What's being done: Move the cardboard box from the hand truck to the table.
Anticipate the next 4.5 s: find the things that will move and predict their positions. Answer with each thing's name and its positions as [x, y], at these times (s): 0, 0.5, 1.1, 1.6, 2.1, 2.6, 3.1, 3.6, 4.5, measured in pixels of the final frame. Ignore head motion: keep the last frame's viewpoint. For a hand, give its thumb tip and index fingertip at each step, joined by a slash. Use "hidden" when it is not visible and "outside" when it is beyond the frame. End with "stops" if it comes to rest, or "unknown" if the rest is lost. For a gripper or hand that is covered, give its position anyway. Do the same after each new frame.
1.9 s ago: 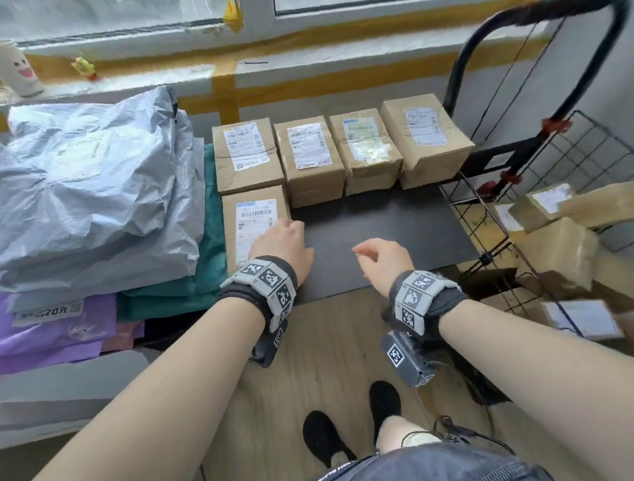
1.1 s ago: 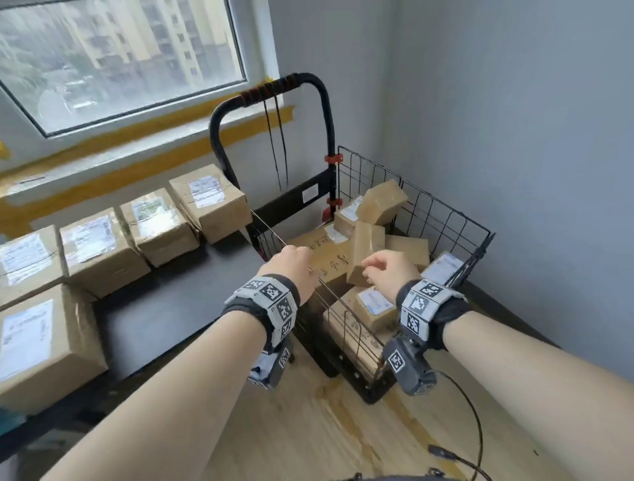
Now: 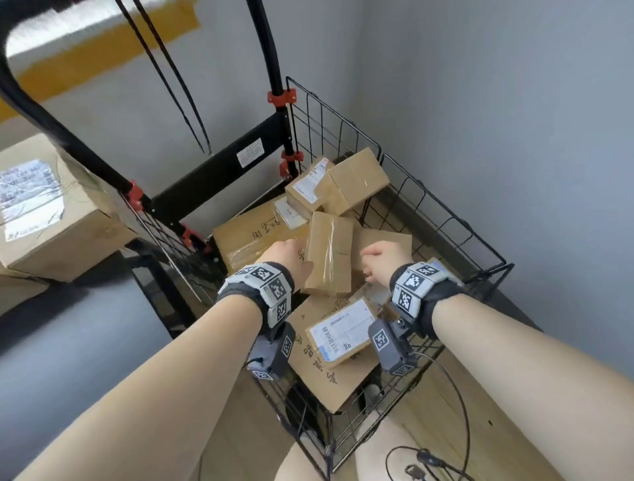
taped cardboard box with wrinkled label: [330, 253] [317, 252] [295, 241] [216, 215] outside outside outside outside outside
left hand: [308, 258]/[303, 246] [322, 272]/[294, 261] [298, 250]/[262, 253] [213, 246]/[194, 260] outside outside outside outside outside
right hand: [367, 257]/[359, 253] [343, 269]/[329, 266] [322, 248]/[329, 241] [251, 205]/[253, 211] outside/[16, 418] outside outside outside outside

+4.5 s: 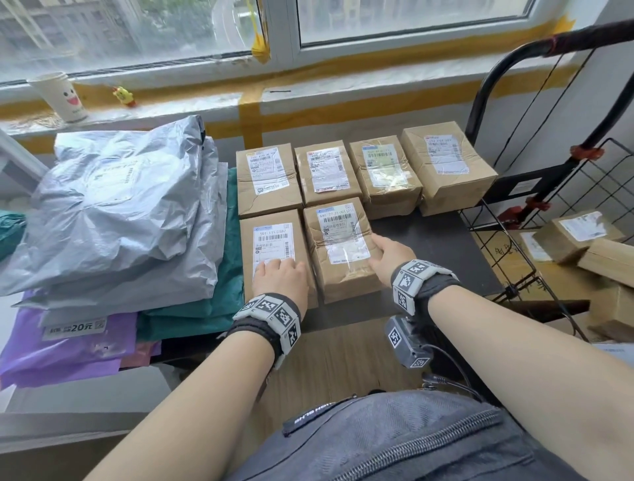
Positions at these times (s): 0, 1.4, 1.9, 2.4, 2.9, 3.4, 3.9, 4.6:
taped cardboard box with wrinkled label: [342, 246] [318, 240] stops
small cardboard box with large white label: [609, 263] [609, 263] [609, 263] [609, 263] [611, 272] [620, 265] [617, 238] [488, 301]
left hand: [302, 285]/[301, 269] outside outside outside outside/[633, 245] outside/[624, 233] outside [550, 352]/[466, 309]
right hand: [371, 256]/[370, 231] outside outside outside outside outside outside [580, 300]/[553, 248]

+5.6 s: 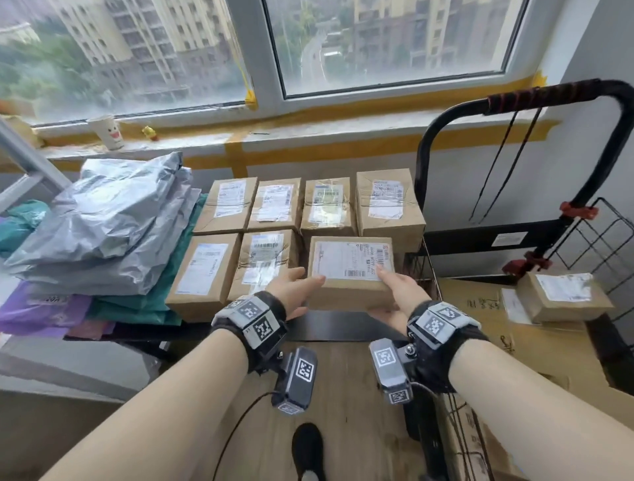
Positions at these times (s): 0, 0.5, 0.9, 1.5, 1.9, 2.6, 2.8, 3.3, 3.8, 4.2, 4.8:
small cardboard box with large white label: [351, 270] [330, 257] [334, 257] [330, 253] [329, 252] [331, 250] [326, 247] stops
left hand: [325, 277]/[306, 270] [311, 263]/[314, 247] [299, 274]/[322, 244] [296, 266]/[318, 238] [295, 265]/[317, 246] [304, 261]/[320, 246] [339, 258]/[350, 241] [430, 309]/[448, 291] [555, 316]/[555, 304] [569, 282]/[566, 263] [550, 301]/[544, 268]
right hand: [371, 267]/[376, 273] [348, 272]/[350, 267] [372, 229]/[399, 229] [368, 213]/[391, 210] [379, 212]/[394, 212] [394, 223]/[406, 210] [405, 242]/[422, 233] [525, 348]/[558, 350] outside outside [629, 304]/outside

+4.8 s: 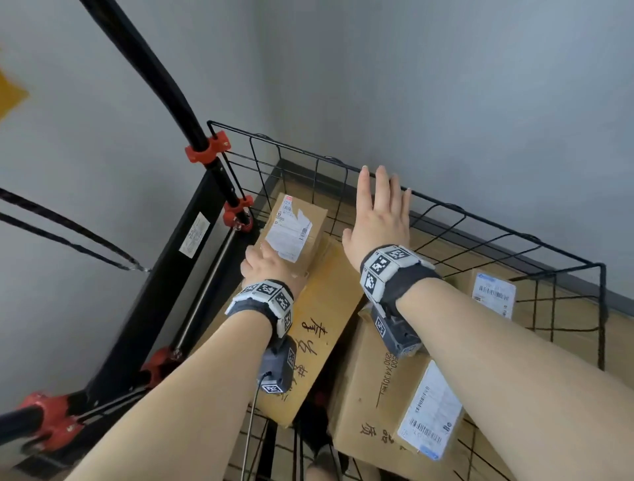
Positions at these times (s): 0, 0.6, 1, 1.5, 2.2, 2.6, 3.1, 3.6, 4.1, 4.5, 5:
small cardboard box with torn label: [290, 234] [295, 233] [307, 230] [320, 340] outside outside outside outside stops
left hand: [302, 275]/[261, 242] [310, 271]/[261, 232] [319, 280]/[260, 229] [372, 479]/[247, 387] outside outside outside outside outside [433, 439]/[395, 414] [398, 404]/[387, 419]
right hand: [348, 226]/[364, 168] [350, 230]/[365, 170] [352, 233]/[366, 171] [373, 328]/[371, 314] outside outside outside outside [549, 417]/[545, 418] [478, 373]/[476, 367] [426, 364]/[444, 370]

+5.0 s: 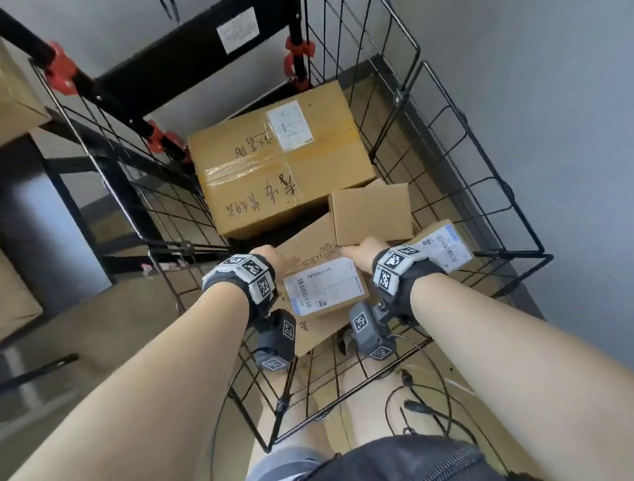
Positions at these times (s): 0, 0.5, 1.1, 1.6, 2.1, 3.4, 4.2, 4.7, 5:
small cardboard box with blue-edged label: [325, 288] [320, 276] [136, 156] outside outside outside stops
plain cardboard box with printed label: [371, 213] [371, 213] [371, 213] [371, 213] [371, 213] [371, 213] [383, 211] [362, 197] [332, 164]
small cardboard box with blue-cornered barcode label: [441, 249] [441, 249] [441, 249] hidden hidden hidden [415, 255] [394, 257] [379, 220]
left hand: [296, 253]/[283, 262] [294, 251]/[271, 254] [92, 157]/[43, 118] outside outside [279, 179]/[264, 156] [362, 236]/[368, 180] [357, 236]/[336, 171] [346, 195]/[290, 145]
right hand: [340, 247]/[352, 265] [330, 253]/[346, 251] [186, 229]/[203, 110] outside/[46, 188] outside [384, 196]/[408, 202] [418, 238]/[445, 238] [390, 235]/[427, 234] [385, 199]/[423, 197]

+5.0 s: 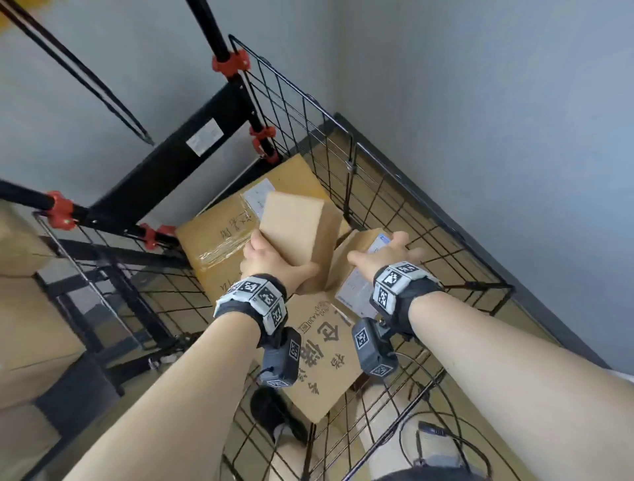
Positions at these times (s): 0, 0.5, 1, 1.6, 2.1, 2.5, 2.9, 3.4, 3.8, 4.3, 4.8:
plain cardboard box with printed label: [299, 236] outside hidden hidden hidden hidden outside outside outside outside outside
small cardboard box with blue-cornered barcode label: [359, 271] [138, 465] hidden hidden hidden hidden hidden hidden hidden hidden hidden
left hand: [316, 263]/[259, 228] [84, 357]/outside unknown
right hand: [354, 259]/[389, 247] [190, 287]/[264, 217] unknown

